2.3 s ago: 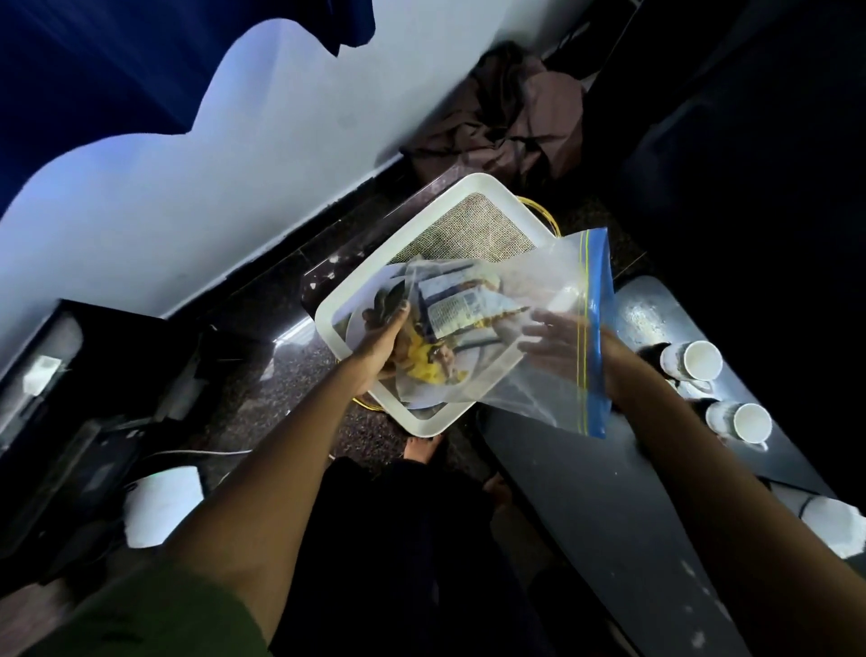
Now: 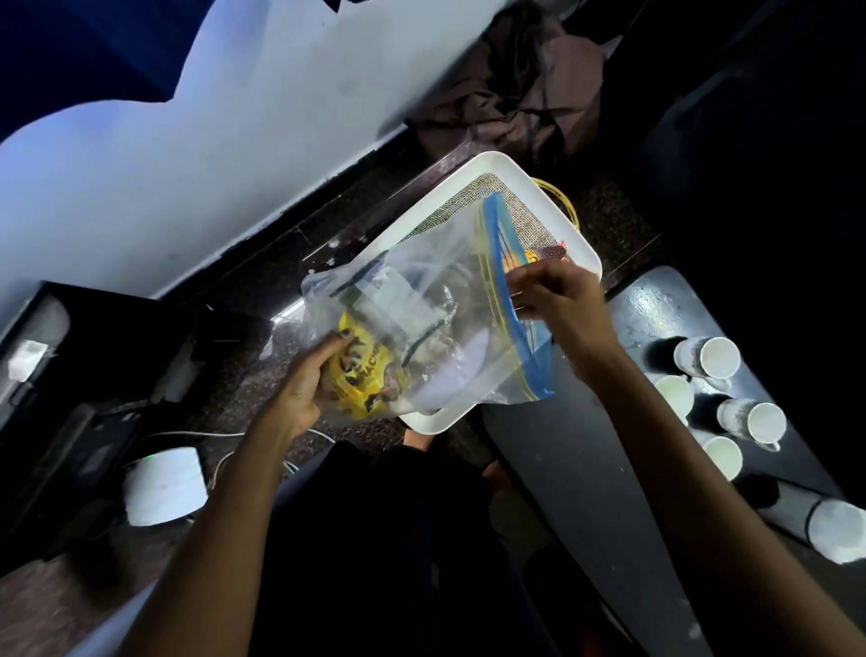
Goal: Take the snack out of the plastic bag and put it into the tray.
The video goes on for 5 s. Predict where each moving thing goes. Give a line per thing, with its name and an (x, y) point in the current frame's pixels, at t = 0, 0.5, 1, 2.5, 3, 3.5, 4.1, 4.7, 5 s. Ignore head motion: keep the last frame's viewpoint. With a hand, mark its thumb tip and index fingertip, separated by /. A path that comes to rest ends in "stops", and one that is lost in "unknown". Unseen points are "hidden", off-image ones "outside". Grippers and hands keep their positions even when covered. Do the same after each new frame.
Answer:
clear zip bag with blue seal: (430, 314) (460, 346) (417, 292) (456, 318) (462, 342) (406, 328) (342, 318) (392, 317) (451, 355)
yellow Zoff soya chunks packet: (363, 373) (384, 371) (356, 359) (386, 354) (399, 370) (454, 318) (519, 309) (449, 302) (449, 302)
green Let's Try snack packet: (395, 305) (431, 302) (500, 251) (508, 215) stops
left hand: (354, 336)/(361, 343) (376, 341)/(390, 338) (344, 327)/(356, 330) (347, 297)/(389, 307) (353, 299)/(402, 315) (312, 320)/(341, 327) (239, 347)/(284, 337) (287, 331)/(322, 347) (407, 338)/(435, 347)

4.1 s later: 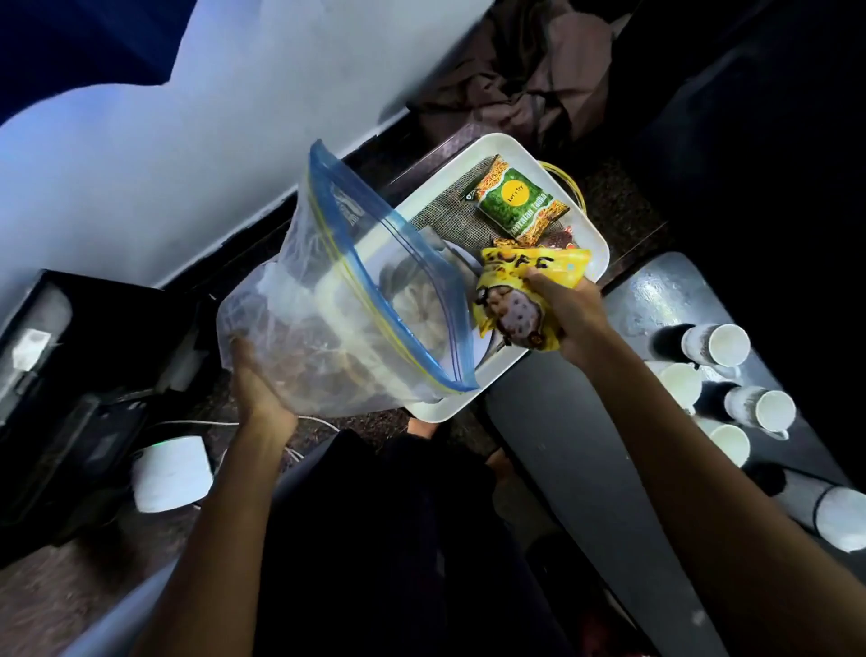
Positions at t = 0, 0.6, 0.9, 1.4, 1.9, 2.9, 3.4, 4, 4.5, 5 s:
clear zip bag with blue seal: (345, 305) (396, 303) (455, 338) (492, 366) (519, 333) (701, 532) outside outside outside outside
yellow Zoff soya chunks packet: (525, 295) (453, 290) stops
left hand: (240, 335)/(286, 325) (288, 319)/(325, 334) (411, 325)/(439, 334) (499, 295)/(504, 302) (498, 310)/(479, 272) (825, 582)/(814, 594) outside outside outside outside
right hand: (523, 273)/(528, 269) (525, 256)/(502, 274) (401, 335)/(433, 296) (506, 361)/(494, 365) (633, 365)/(627, 357) outside/(836, 605) outside outside outside outside

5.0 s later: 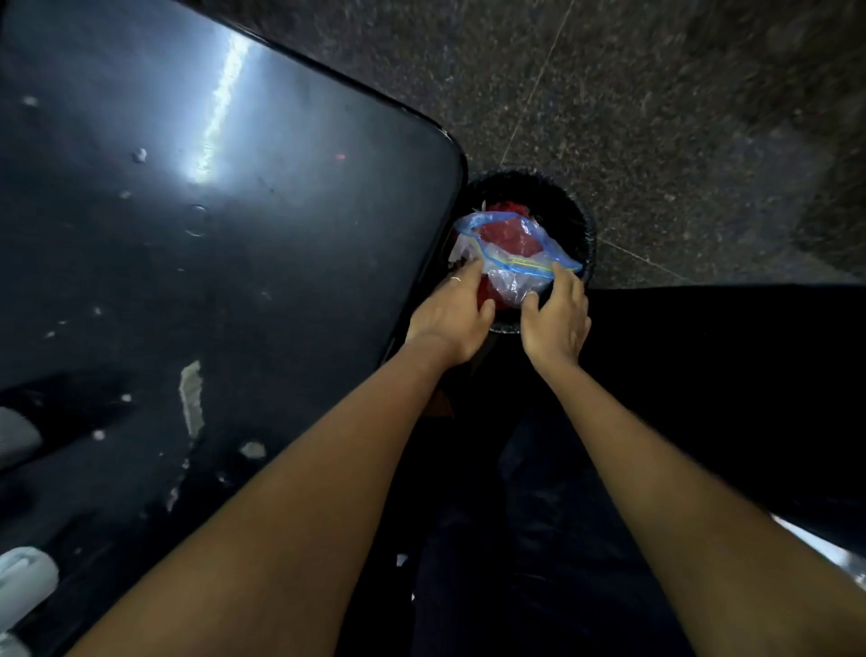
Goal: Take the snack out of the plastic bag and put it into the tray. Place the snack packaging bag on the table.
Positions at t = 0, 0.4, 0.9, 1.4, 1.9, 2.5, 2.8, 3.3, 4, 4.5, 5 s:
left hand: (490, 299)/(478, 248) (442, 320)/(444, 261) (109, 596)/(24, 562) outside outside outside outside outside outside outside outside
right hand: (533, 293)/(558, 262) (480, 302)/(499, 244) (136, 554)/(89, 490) outside outside outside outside outside outside outside outside

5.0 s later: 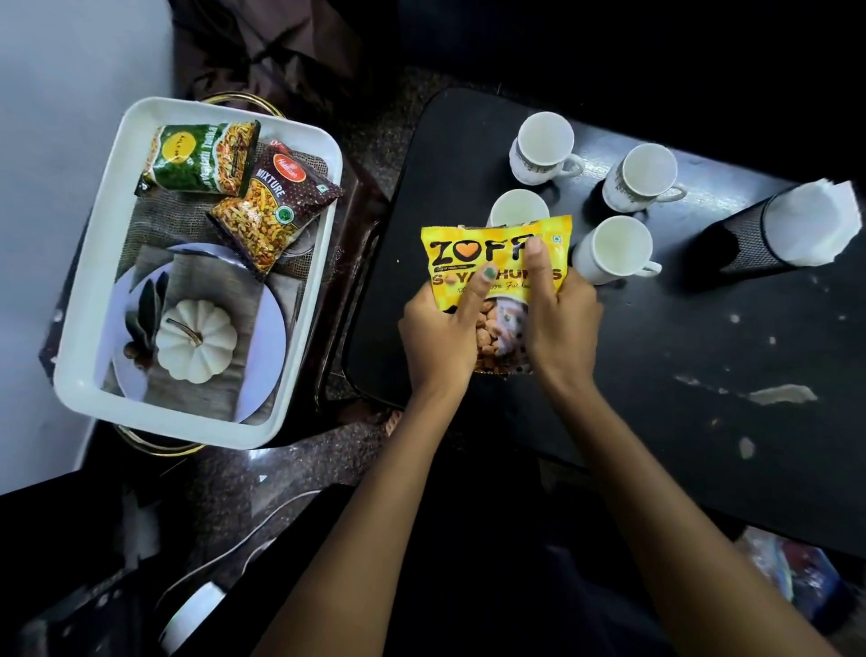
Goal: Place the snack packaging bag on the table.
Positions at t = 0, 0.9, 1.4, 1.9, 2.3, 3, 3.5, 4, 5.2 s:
yellow Zoff soya chunks packet: (497, 291) (505, 342) (502, 332) (502, 333) (502, 331) (489, 331) stops
maroon Haldiram's mixture packet: (273, 206) (273, 206) (273, 206) (273, 206) (273, 206) (273, 206) (259, 197) (340, 225) (615, 363)
left hand: (491, 266)/(483, 281) (488, 340)/(458, 283) (495, 371)/(503, 321) (492, 374)/(498, 315) (481, 353)/(476, 303) (305, 259)/(282, 214) (259, 237)/(255, 192) (333, 262)/(322, 229) (596, 373)/(571, 325)
right hand: (537, 235)/(516, 278) (538, 358)/(554, 323) (503, 383)/(517, 334) (498, 382)/(512, 327) (490, 365)/(497, 317) (332, 260)/(322, 221) (311, 225)/(283, 186) (339, 240)/(342, 249) (605, 371)/(624, 345)

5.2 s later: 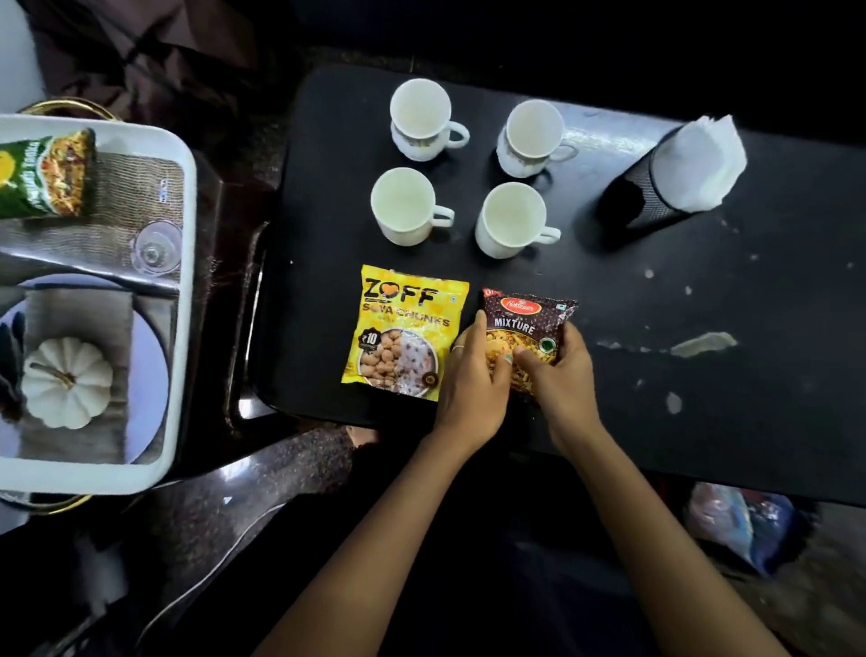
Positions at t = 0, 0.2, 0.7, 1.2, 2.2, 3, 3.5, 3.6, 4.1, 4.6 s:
maroon Haldiram's mixture packet: (524, 339) (530, 341) (530, 338) (498, 338) (465, 335) stops
green Let's Try snack packet: (38, 176) (38, 176) (38, 176) (38, 176) (38, 176) (63, 201) (247, 227) (292, 226) (507, 311) (567, 349)
left hand: (505, 352)/(477, 305) (504, 348)/(487, 296) (505, 352)/(519, 298) (465, 354)/(455, 301) (213, 265)/(175, 228) (5, 215)/(68, 221) (233, 222)/(233, 206) (269, 216)/(277, 199) (505, 285)/(508, 276) (565, 351)/(539, 307)
right hand: (515, 348)/(533, 317) (535, 349)/(590, 302) (521, 356)/(541, 308) (477, 359)/(501, 307) (210, 254)/(215, 226) (34, 222)/(95, 210) (236, 234)/(269, 212) (291, 235)/(321, 215) (514, 321)/(532, 288) (577, 355)/(601, 342)

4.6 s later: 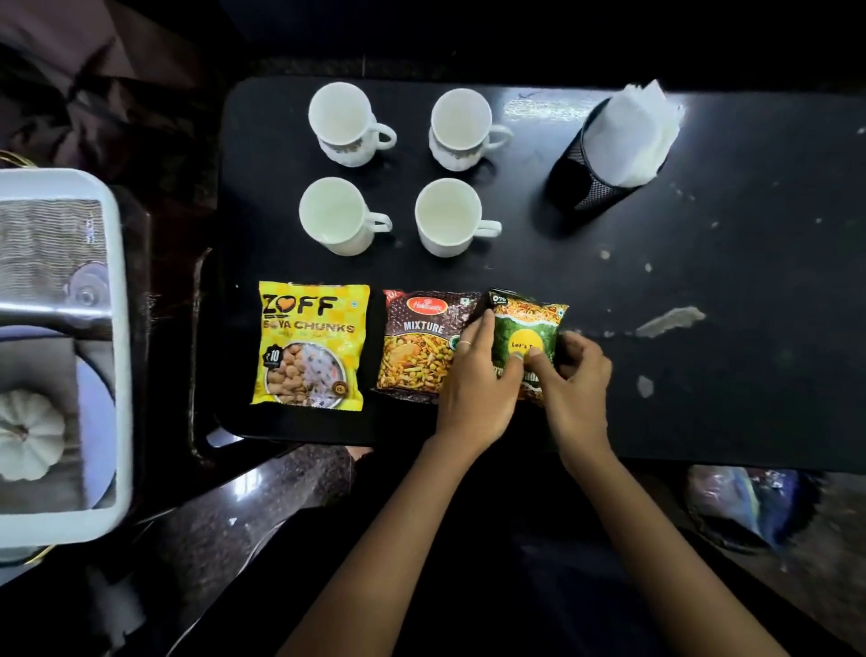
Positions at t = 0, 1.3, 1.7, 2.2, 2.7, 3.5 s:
green Let's Try snack packet: (524, 344) (517, 343) (517, 343) (513, 337) (505, 333) (499, 337)
left hand: (518, 348)/(490, 304) (375, 359)/(346, 314) (376, 353)/(343, 310) (392, 364)/(362, 313) (393, 364)/(364, 312) (385, 351)/(342, 284)
right hand: (534, 349)/(560, 331) (409, 380)/(424, 320) (400, 378)/(416, 318) (448, 360)/(499, 306) (444, 357)/(491, 302) (441, 335)/(491, 266)

